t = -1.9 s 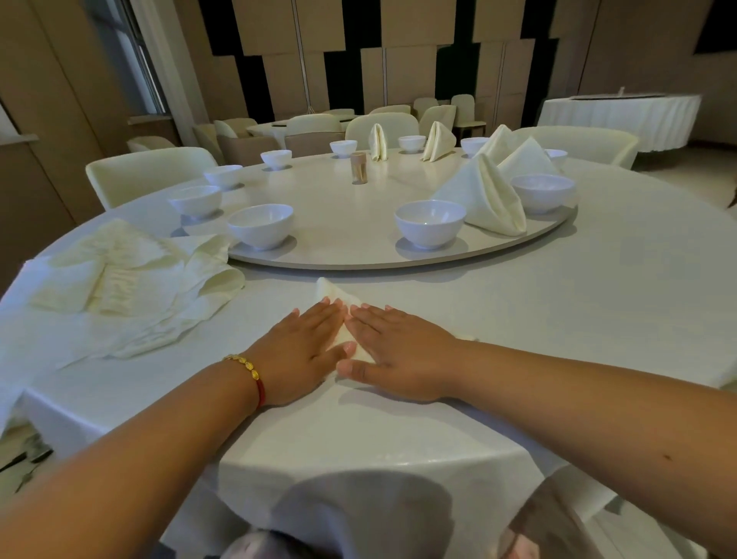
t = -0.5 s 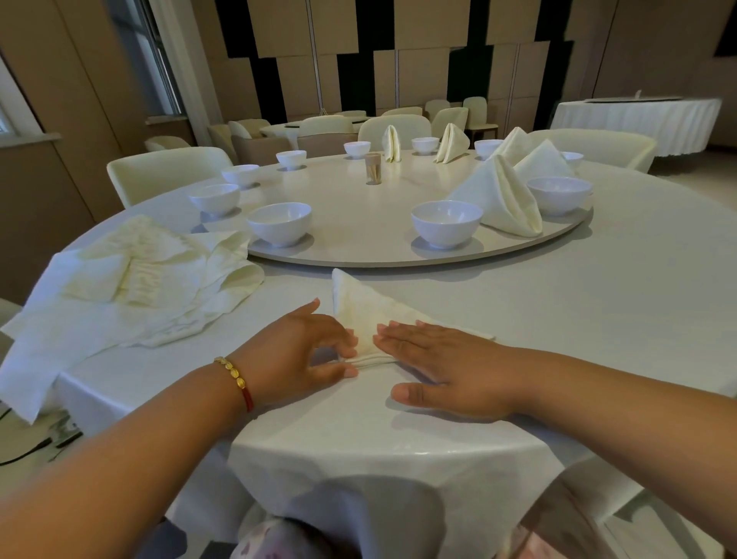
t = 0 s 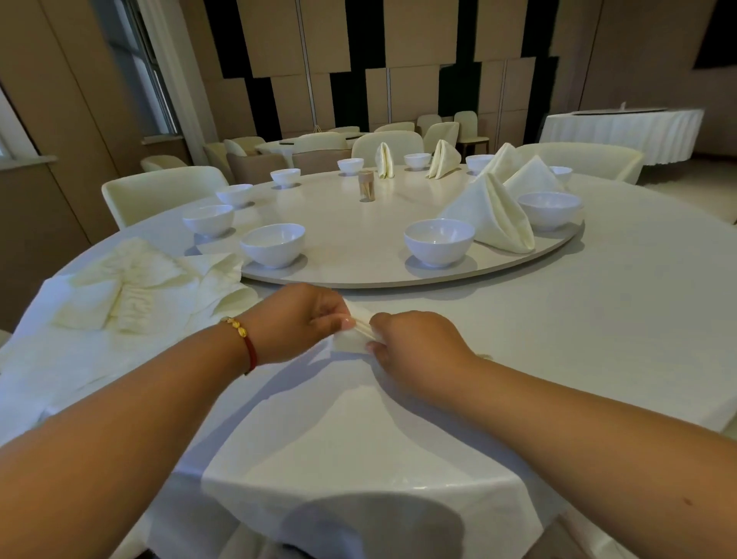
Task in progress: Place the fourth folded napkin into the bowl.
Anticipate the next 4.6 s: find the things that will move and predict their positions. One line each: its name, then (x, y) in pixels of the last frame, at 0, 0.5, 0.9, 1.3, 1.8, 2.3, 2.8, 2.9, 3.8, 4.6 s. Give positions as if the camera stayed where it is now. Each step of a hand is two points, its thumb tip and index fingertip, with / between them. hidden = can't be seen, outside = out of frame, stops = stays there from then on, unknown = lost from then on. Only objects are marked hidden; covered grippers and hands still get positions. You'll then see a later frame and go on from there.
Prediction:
cream cloth napkin: (359, 328) (407, 255) (379, 246) (380, 235) (388, 236) (391, 236) (504, 213) stops
round lazy susan turntable: (371, 225) (367, 213) (358, 204) (353, 209) (367, 207) (367, 207) (369, 208) (368, 208) (372, 211) (374, 220)
left hand: (350, 313)/(341, 330) (325, 281)/(327, 277) (351, 281)/(344, 277) (371, 274)/(364, 282) (385, 232)/(379, 224) (391, 236)/(394, 260) (363, 264)/(351, 301) (366, 267)/(357, 297) (322, 273)/(323, 284) (278, 292)/(264, 288)
right hand: (369, 339)/(374, 336) (418, 214)/(441, 233) (385, 205)/(389, 221) (392, 207)/(397, 211) (390, 226)/(415, 214) (414, 230)/(418, 256) (419, 220)/(419, 255) (420, 218)/(417, 251) (371, 263)/(369, 284) (366, 302)/(370, 276)

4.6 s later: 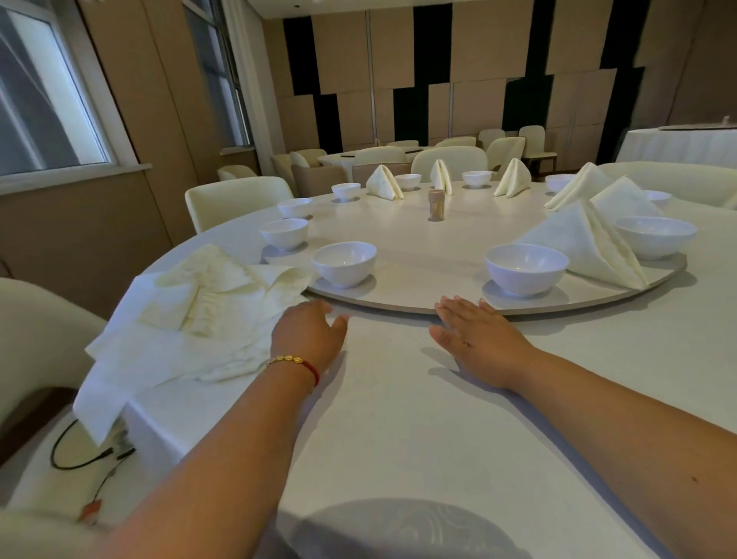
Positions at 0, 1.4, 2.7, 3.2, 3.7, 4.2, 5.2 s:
cream patterned cloth napkin: (210, 305) (429, 404) (412, 411) (389, 360) (360, 365) (385, 374) (403, 373)
left hand: (343, 310)/(328, 304) (563, 403)/(580, 414) (381, 394)/(359, 412) (324, 280)/(317, 287) (305, 256)/(282, 240) (353, 366)/(337, 372) (303, 337)/(284, 325)
right hand: (433, 330)/(436, 302) (587, 214)/(536, 258) (512, 355)/(529, 388) (419, 199)/(426, 224) (374, 243)/(373, 238) (435, 444)/(426, 391) (468, 407)/(491, 410)

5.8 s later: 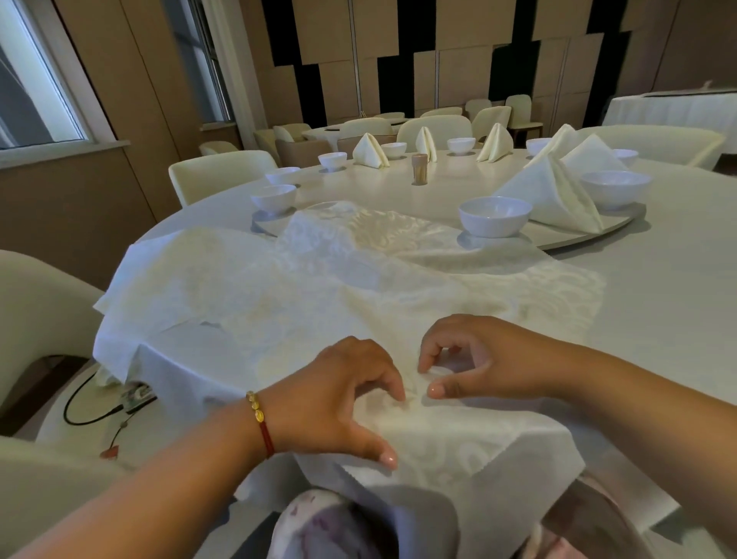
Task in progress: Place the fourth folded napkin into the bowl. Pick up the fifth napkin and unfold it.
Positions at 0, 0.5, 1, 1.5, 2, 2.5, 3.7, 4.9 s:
cream patterned cloth napkin: (391, 317) (399, 323) (408, 325) (419, 327) (439, 359) (411, 344) (424, 325) (429, 320)
left hand: (403, 455)/(404, 399) (405, 395)/(400, 390) (405, 396)/(399, 392) (349, 379)/(348, 372) (344, 372)/(374, 368) (346, 294)/(324, 302) (373, 277)/(362, 285) (393, 266)/(374, 251)
right hand: (420, 392)/(419, 372) (446, 442)/(430, 395) (438, 421)/(434, 412) (485, 315)/(512, 357) (551, 308)/(584, 333) (440, 256)/(457, 266) (467, 378)/(477, 365) (439, 349)/(432, 308)

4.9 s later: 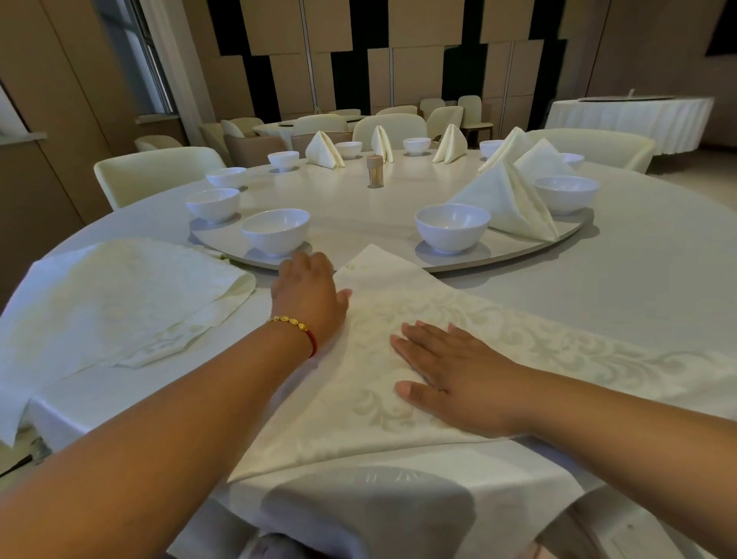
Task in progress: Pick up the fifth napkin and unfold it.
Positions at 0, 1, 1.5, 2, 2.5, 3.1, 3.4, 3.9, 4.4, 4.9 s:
cream patterned cloth napkin: (391, 352) (391, 352) (391, 352) (391, 352) (367, 354) (373, 370) (338, 401) (350, 389) (355, 388) (360, 389)
left hand: (347, 285)/(325, 268) (393, 407)/(367, 346) (363, 403)/(368, 356) (123, 421)/(100, 443) (68, 465)/(64, 442) (179, 302)/(192, 300) (245, 298)/(238, 318) (307, 305)/(289, 310) (317, 304)/(295, 312) (322, 307)/(305, 308)
right hand: (399, 384)/(390, 333) (498, 360)/(505, 323) (340, 389)/(336, 353) (322, 445)/(324, 367) (235, 515)/(253, 423) (245, 461)/(287, 484) (274, 385)/(316, 401) (345, 363)/(341, 332) stops

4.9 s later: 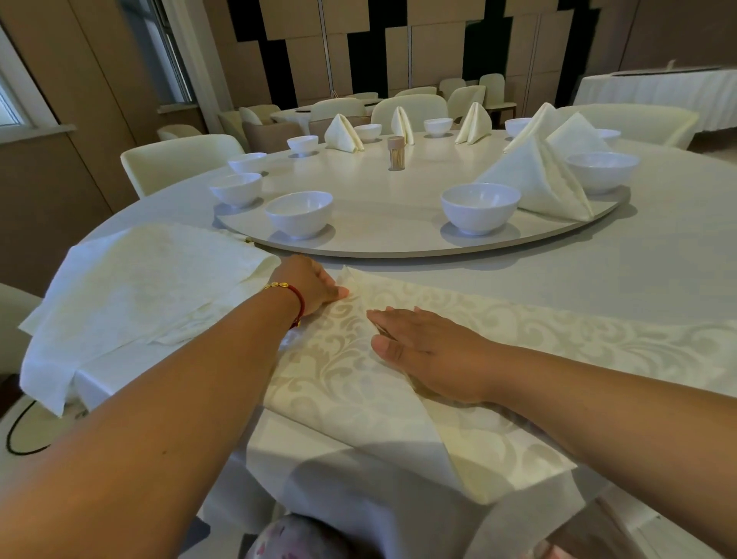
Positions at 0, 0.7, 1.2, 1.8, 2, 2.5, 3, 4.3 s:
cream patterned cloth napkin: (386, 369) (394, 338) (399, 358) (415, 372) (415, 372) (456, 376) (475, 376) (396, 365)
left hand: (347, 288)/(330, 289) (346, 285)/(352, 287) (343, 280)/(345, 270) (367, 319)/(349, 287) (379, 327)/(351, 287) stops
right hand: (371, 339)/(365, 310) (311, 408)/(294, 380) (363, 474)/(308, 416) (394, 495)/(326, 435) (420, 327)/(413, 334) (482, 321)/(514, 293) (688, 351)/(699, 338) (380, 285)/(390, 286)

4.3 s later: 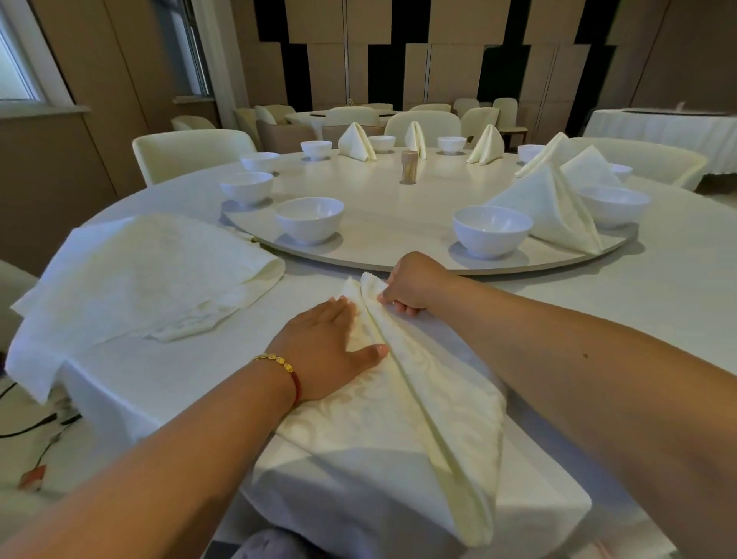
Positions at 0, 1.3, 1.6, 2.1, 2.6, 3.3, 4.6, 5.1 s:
cream patterned cloth napkin: (397, 386) (403, 382) (399, 375) (395, 386) (388, 385) (388, 308) (427, 403) (426, 398)
left hand: (382, 344)/(355, 297) (364, 311)/(374, 296) (364, 312)/(374, 296) (336, 324)/(365, 280) (349, 319)/(314, 318) (358, 225)/(326, 243) (401, 376)/(353, 382) (401, 374)/(372, 322)
right hand: (384, 299)/(394, 301) (378, 441)/(324, 385) (417, 504)/(341, 439) (402, 303)/(422, 293) (396, 308)/(421, 299) (414, 222)/(429, 221) (462, 365)/(501, 375) (457, 367)/(449, 318)

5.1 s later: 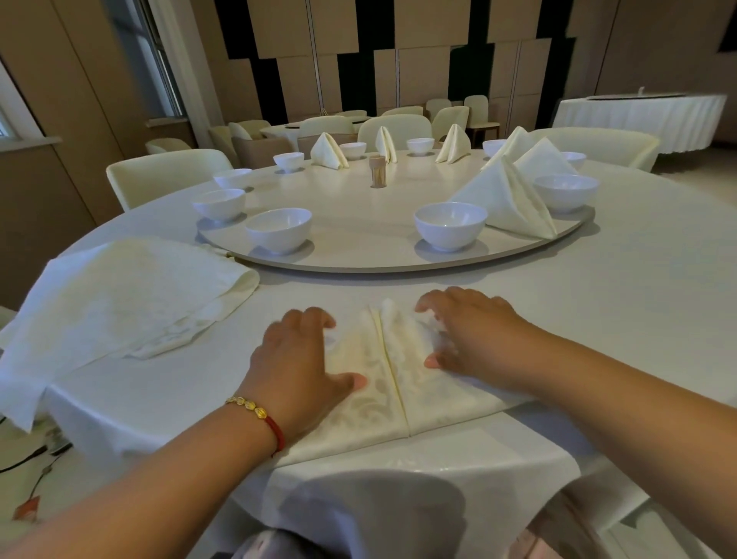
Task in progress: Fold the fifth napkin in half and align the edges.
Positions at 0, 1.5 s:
left hand: (368, 367)/(340, 321) (386, 382)/(396, 342)
right hand: (421, 355)/(413, 310) (339, 326)/(358, 335)

